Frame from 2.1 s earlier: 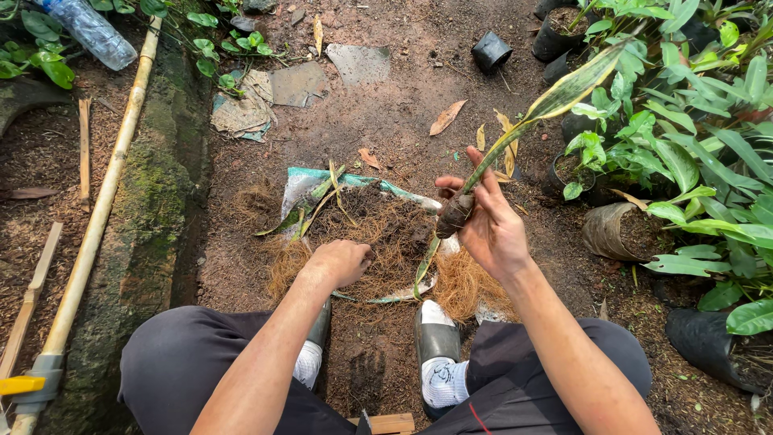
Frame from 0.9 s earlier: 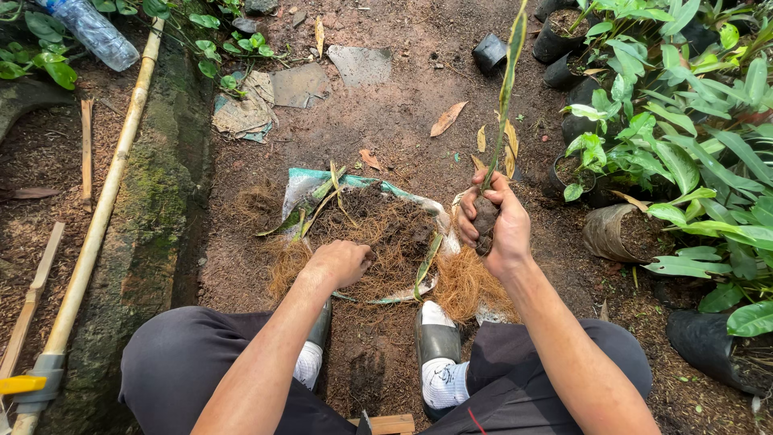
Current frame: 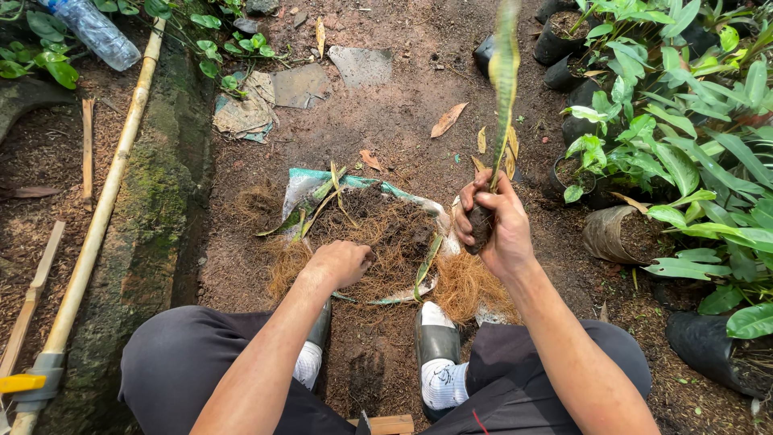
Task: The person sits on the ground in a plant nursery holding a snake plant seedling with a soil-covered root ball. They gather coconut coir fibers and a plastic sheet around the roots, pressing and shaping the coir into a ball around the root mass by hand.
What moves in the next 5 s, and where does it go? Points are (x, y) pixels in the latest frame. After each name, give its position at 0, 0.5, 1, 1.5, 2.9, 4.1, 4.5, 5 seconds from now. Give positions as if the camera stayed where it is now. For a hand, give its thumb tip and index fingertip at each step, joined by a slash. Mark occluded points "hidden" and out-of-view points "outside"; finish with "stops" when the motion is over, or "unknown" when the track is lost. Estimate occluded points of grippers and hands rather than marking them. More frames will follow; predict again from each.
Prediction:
snake plant seedling with soil root ball: (502, 135) (494, 134) (485, 134) (505, 145) (370, 167) (406, 147) (412, 139) (410, 141)
left hand: (368, 263)/(363, 260) (367, 263)/(363, 261) (367, 264)/(363, 260) (366, 264)/(363, 261) (405, 216)/(399, 201) (403, 214)/(402, 211) (405, 206)/(398, 197) (409, 205)/(401, 200)
right hand: (482, 191)/(477, 182) (484, 188)/(460, 176) (490, 185)/(465, 188) (499, 177)/(483, 183) (422, 206)/(403, 193) (437, 241)/(433, 232) (436, 243)/(431, 236) (423, 221)/(414, 221)

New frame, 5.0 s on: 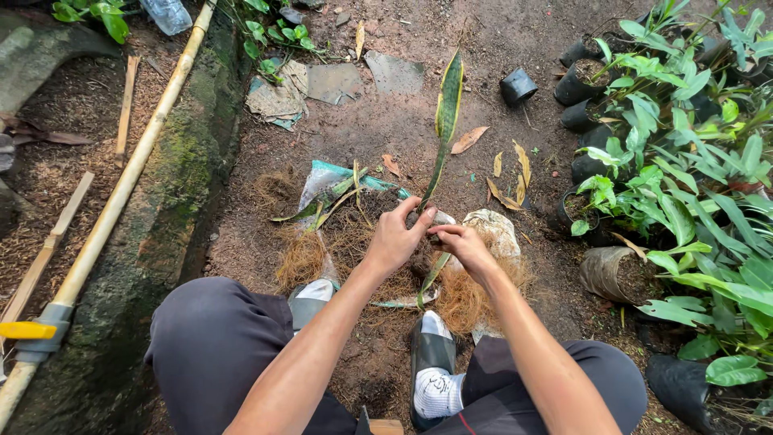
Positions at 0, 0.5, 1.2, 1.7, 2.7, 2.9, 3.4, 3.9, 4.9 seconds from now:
snake plant seedling with soil root ball: (442, 151) (437, 157) (418, 157) (421, 159) (425, 151) (436, 153) (434, 154) (446, 168) (390, 168)
left hand: (432, 212)/(422, 206) (418, 211)/(430, 215) (435, 230)/(426, 217) (441, 235)/(431, 214) (439, 229)/(431, 213) (438, 229)/(435, 221) (441, 236)/(439, 217) (428, 219)/(421, 235) (435, 229)/(430, 210)
right hand: (435, 230)/(426, 229) (442, 250)/(444, 233) (451, 227)/(445, 219) (477, 220)/(471, 212) stops

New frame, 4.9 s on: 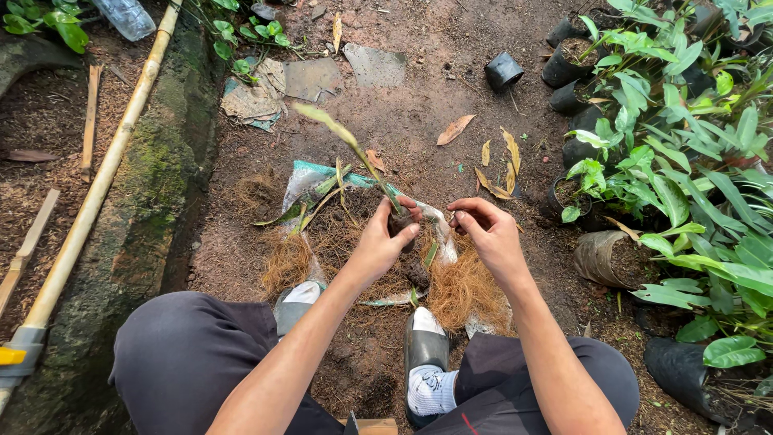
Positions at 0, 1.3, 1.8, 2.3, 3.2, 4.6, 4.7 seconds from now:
snake plant seedling with soil root ball: (368, 166) (394, 149) (406, 148) stops
left hand: (418, 226)/(412, 207) (404, 208)/(402, 212) (408, 219)/(403, 221) (412, 217)/(407, 220) (411, 217)/(406, 217) (410, 210)/(404, 209) (412, 206)/(403, 204)
right hand: (459, 216)/(450, 208) (432, 244)/(428, 243) (416, 286)/(424, 265) (425, 271)/(419, 254) (424, 264)/(421, 257) (418, 249)/(420, 237) (417, 240)/(417, 230)

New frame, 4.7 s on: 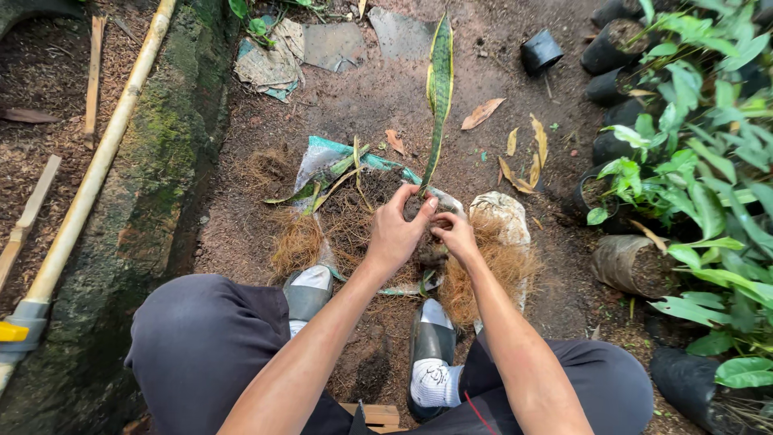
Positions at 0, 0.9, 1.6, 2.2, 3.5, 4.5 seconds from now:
snake plant seedling with soil root ball: (437, 135) (437, 143) (433, 138) (420, 140) (415, 146) (414, 143)
left hand: (433, 200)/(423, 195) (416, 197)/(435, 207) (440, 214)/(434, 204) (439, 215)/(436, 199) (443, 219)/(438, 213) (438, 223)/(434, 203)
right hand: (430, 229)/(431, 218) (431, 240)/(436, 226) (440, 229)/(453, 204) (499, 200)/(503, 183) (488, 205)/(482, 196) (485, 208)/(477, 200)

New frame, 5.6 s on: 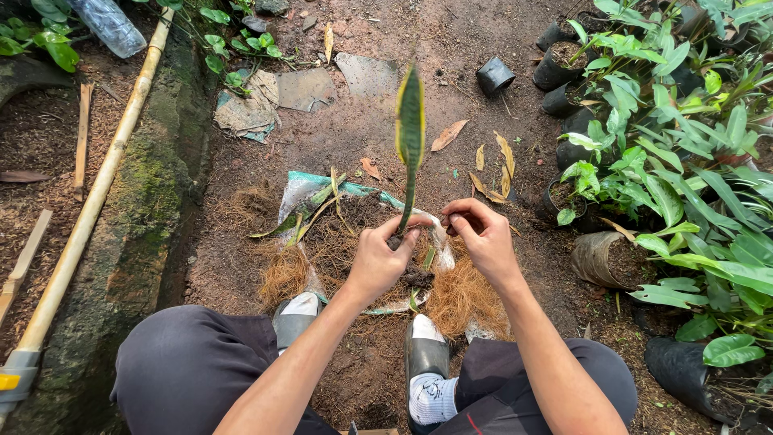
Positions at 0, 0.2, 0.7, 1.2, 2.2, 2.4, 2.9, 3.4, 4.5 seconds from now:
snake plant seedling with soil root ball: (412, 169) (397, 168) (462, 165) (494, 198) (499, 193) (496, 183) (522, 200) stops
left hand: (419, 234)/(428, 221) (416, 236)/(413, 219) (423, 244)/(408, 199) (425, 249)/(425, 217) (452, 270)/(450, 279) (452, 270)/(455, 276) (452, 268)/(433, 252) (450, 272)/(434, 257) (458, 270)/(457, 283)
right hand: (452, 218)/(445, 213) (451, 219)/(443, 214) (440, 219)/(421, 208) (441, 232)/(425, 204) (486, 203)/(472, 203) (485, 209)/(463, 209) (477, 201)/(471, 208) (470, 208)/(467, 206) (471, 210)/(459, 205)

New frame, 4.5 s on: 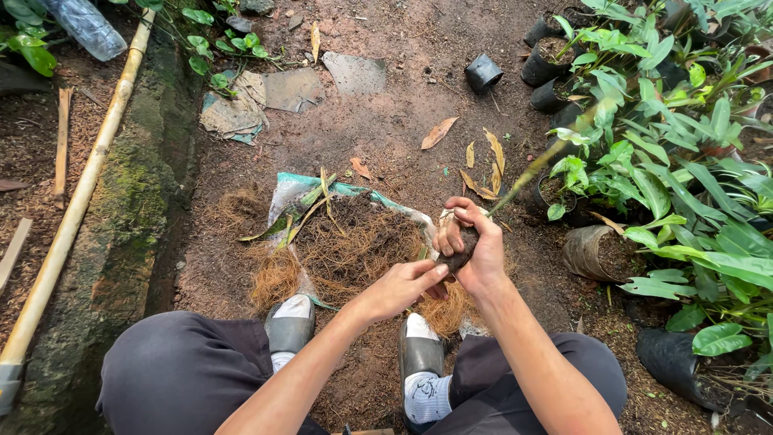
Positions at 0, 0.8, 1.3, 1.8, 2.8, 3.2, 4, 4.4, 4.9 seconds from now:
snake plant seedling with soil root ball: (510, 195) (507, 193) (517, 211) (509, 208) (504, 217) (501, 208) (511, 218) (516, 218) (510, 216)
left hand: (450, 269)/(449, 281) (442, 271)/(434, 257) (440, 263)/(426, 246) (440, 273)/(424, 244) (430, 251)/(419, 237) (442, 266)/(424, 234) (438, 272)/(419, 240) (437, 270)/(423, 239) (441, 273)/(425, 242)
right hand: (461, 208)/(449, 203) (461, 209)/(458, 200) (465, 212)/(462, 206) (459, 214)/(458, 205) (465, 209)/(465, 201) (465, 210)/(464, 202) (465, 211)/(465, 203) (468, 212)/(467, 204) (475, 207)/(475, 202)

